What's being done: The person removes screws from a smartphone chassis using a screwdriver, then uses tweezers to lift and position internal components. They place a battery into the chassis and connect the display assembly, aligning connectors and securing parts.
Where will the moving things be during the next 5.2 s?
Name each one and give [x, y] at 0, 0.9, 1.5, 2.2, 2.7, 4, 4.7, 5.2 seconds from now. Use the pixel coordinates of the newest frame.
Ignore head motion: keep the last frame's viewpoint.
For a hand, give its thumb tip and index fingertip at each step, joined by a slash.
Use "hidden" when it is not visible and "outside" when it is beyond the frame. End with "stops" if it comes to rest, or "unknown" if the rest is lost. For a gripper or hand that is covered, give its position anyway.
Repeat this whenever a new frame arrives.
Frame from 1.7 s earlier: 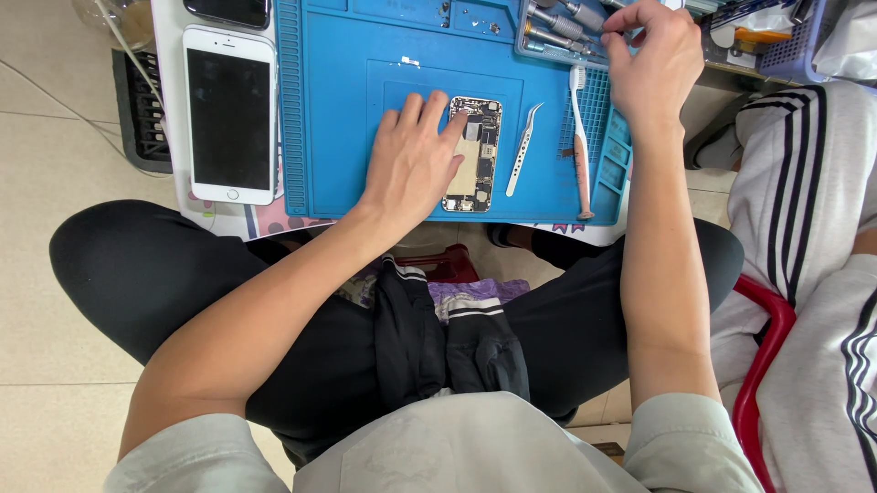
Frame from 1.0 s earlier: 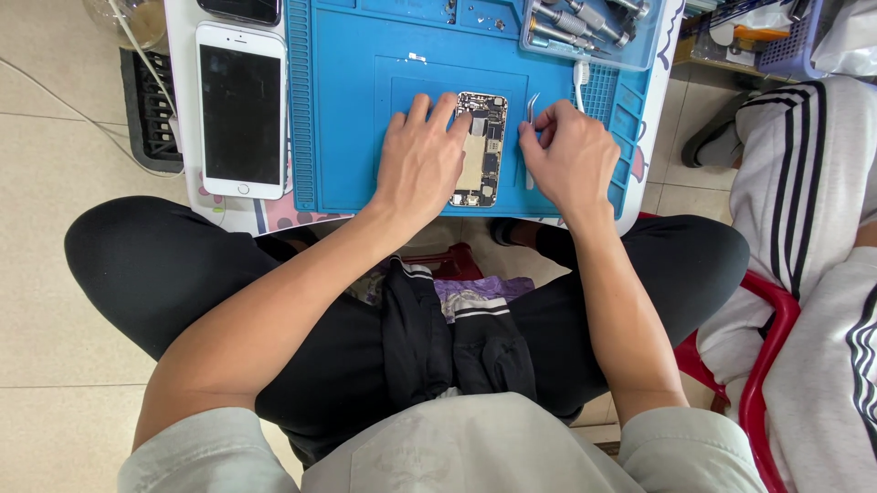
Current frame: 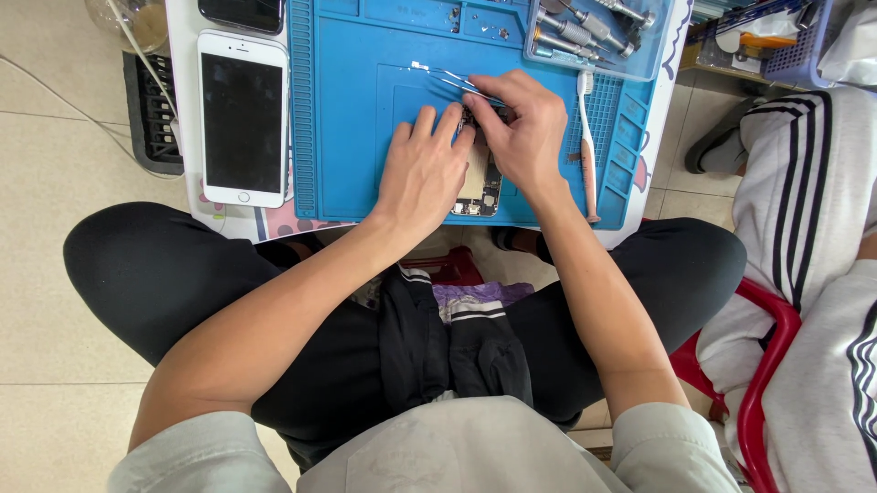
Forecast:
curved metal tweezers: [476, 90] [467, 89] [532, 136] [533, 144] [528, 148] [529, 150] [526, 123] [525, 124]
tiny silver metal bracket: [419, 66] [418, 70] [486, 107] [483, 114] [484, 118] [485, 121] [478, 108] [477, 109]
left hand: [457, 155]/[457, 131] [455, 157]/[457, 134] [480, 110]/[480, 126] [476, 114]/[488, 117] [481, 116]/[492, 117] [481, 119]/[490, 124] [463, 162]/[457, 116] [467, 167]/[465, 108]
right hand: [471, 96]/[471, 79] [465, 89]/[459, 77] [524, 130]/[518, 112] [530, 149]/[525, 135] [523, 149]/[516, 140] [524, 147]/[514, 140] [526, 121]/[515, 120] [525, 122]/[515, 119]

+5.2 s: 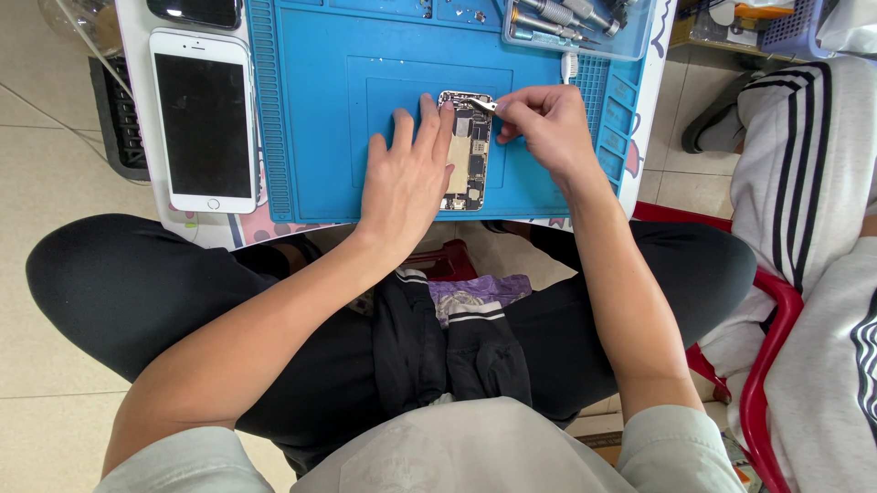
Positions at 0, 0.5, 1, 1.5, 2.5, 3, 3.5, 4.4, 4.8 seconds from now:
open smartphone chassis: [463, 152] [463, 152] [463, 152] [463, 152] [463, 152] [463, 152] [460, 150] [447, 151] [444, 153]
curved metal tweezers: [504, 111] [516, 107] [493, 118] [490, 115] [492, 115] [492, 83] [474, 64] [428, 46] [435, 48]
left hand: [447, 159]/[440, 98] [446, 159]/[429, 97] [446, 157]/[431, 96] [445, 172]/[432, 101] [446, 174]/[432, 103] [444, 176]/[433, 103] [430, 170]/[440, 114] [440, 159]/[440, 144] [435, 158]/[438, 145]
right hand: [504, 109]/[494, 106] [512, 107]/[501, 108] [465, 116]/[460, 101] [462, 110]/[462, 102] [462, 110]/[461, 102] [494, 93]/[492, 77] [459, 60]/[467, 37] [407, 54]/[411, 48] [411, 55]/[415, 51]

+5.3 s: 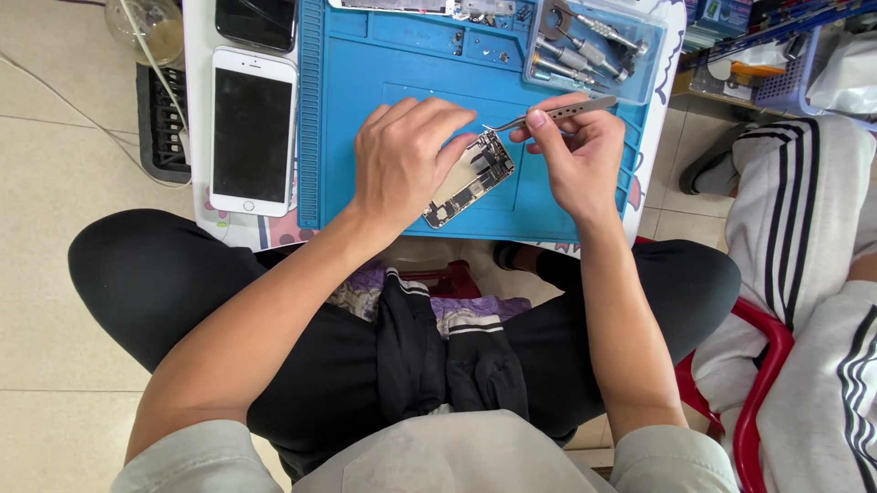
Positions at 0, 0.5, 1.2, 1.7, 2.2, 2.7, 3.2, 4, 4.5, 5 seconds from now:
open smartphone chassis: [459, 175] [475, 177] [481, 174] [481, 174] [479, 175] [462, 171] [451, 161] stops
curved metal tweezers: [554, 114] [582, 137] [577, 207] [574, 209] [575, 197] [561, 144] [540, 142] [532, 142] stops
left hand: [470, 132]/[469, 116] [491, 148]/[499, 156] [510, 164]/[509, 156] [510, 166]/[511, 161] [519, 178]/[516, 148] [468, 196]/[476, 145] [449, 186]/[469, 143] [458, 177]/[471, 128] stops
right hand: [531, 115]/[534, 113] [566, 139]/[556, 141] [542, 188]/[547, 194] [542, 188]/[544, 196] [548, 181]/[548, 184] [546, 138]/[539, 140] [525, 135]/[518, 135] [515, 141]/[513, 136] stops

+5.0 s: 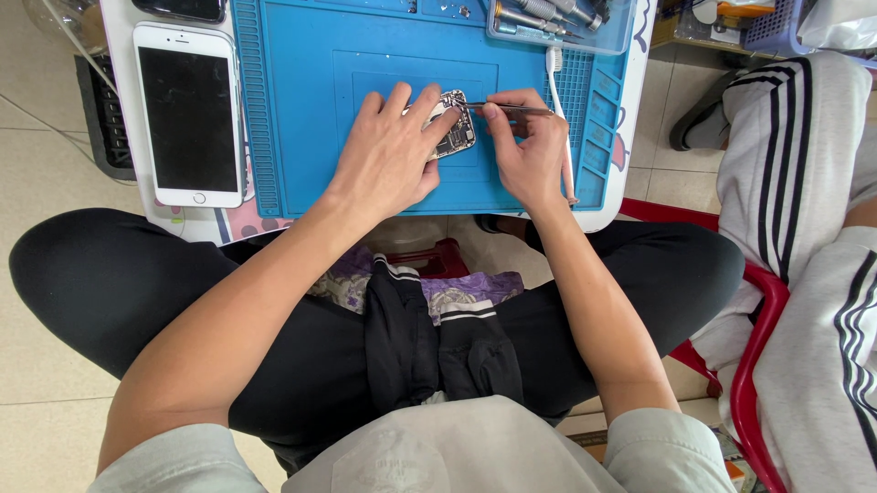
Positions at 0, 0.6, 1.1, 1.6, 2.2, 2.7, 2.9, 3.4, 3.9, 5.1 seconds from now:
thick silver precision screwdriver: [566, 5] [566, 5] [566, 5] [566, 5] [568, 3] [588, 26] [525, 80] [515, 73] [492, 88] [467, 101]
left hand: [428, 153]/[445, 104] [431, 152]/[446, 105] [431, 152]/[446, 103] [432, 150]/[447, 102] [430, 152]/[447, 103] [423, 154]/[448, 105] [424, 154]/[446, 107] [428, 156]/[447, 108] [427, 155]/[443, 108] [423, 152]/[429, 120]
right hand: [488, 109]/[486, 104] [485, 113]/[487, 105] [499, 103]/[504, 95] [529, 122]/[516, 111] [578, 0]/outside [574, 30]/[580, 11] [515, 89]/[521, 72] [494, 81]/[498, 68] [481, 98]/[478, 81] [455, 106]/[463, 99]

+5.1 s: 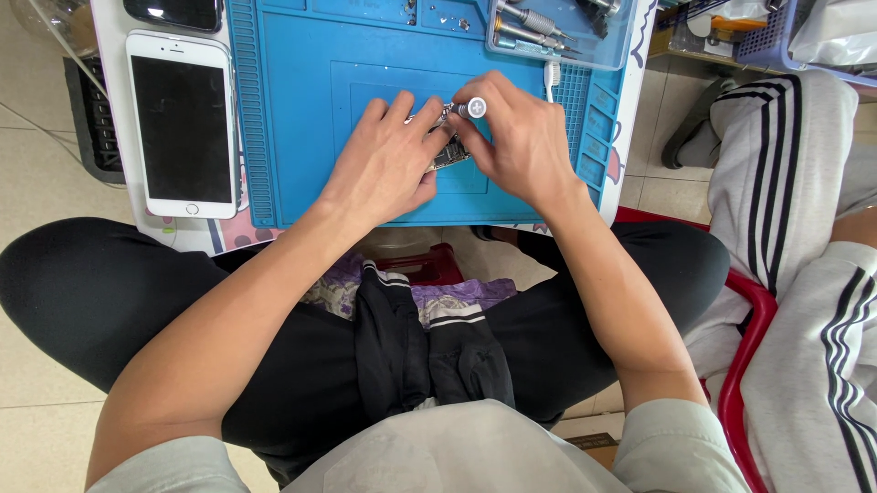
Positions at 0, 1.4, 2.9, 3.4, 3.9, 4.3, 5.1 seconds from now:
thick silver precision screwdriver: [467, 110] [465, 97] [526, 109] [526, 109] [526, 110] [502, 119] [468, 121]
left hand: [422, 158]/[428, 127] [425, 159]/[442, 113] [429, 163]/[454, 114] [428, 164]/[451, 117] [430, 167]/[439, 123] [427, 165]/[438, 120] [443, 166]/[428, 132]
right hand: [456, 114]/[465, 107] [456, 91]/[450, 81] [524, 93]/[523, 72] [514, 105]/[507, 108] [523, 97]/[522, 101] [485, 112]/[491, 110] [460, 124]/[466, 118]

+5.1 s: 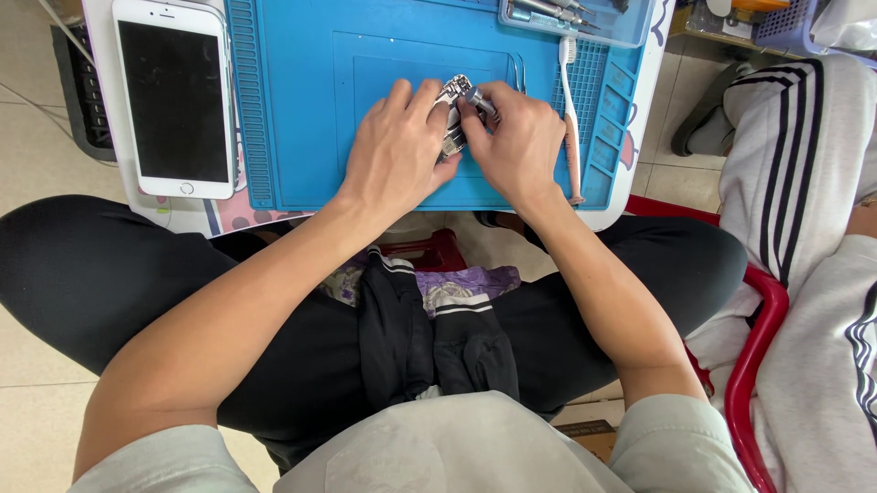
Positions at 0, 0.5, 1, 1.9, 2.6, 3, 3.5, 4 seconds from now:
thick silver precision screwdriver: [478, 101] [467, 96] [514, 84] [578, 58] [573, 61] [617, 111] [658, 106] [670, 117]
left hand: [450, 150]/[436, 113] [448, 151]/[437, 109] [451, 153]/[441, 105] [418, 69]/[415, 49] [373, 25]/[378, 21] [366, 21]/[375, 20] [396, 25]/[392, 23] [410, 12]/[389, 34]
right hand: [470, 105]/[476, 99] [467, 107]/[478, 99] [499, 88]/[497, 82] [613, 41]/[554, 45] [596, 63]/[551, 67] [645, 95]/[591, 95] [695, 88]/[625, 86] [709, 94]/[637, 98]

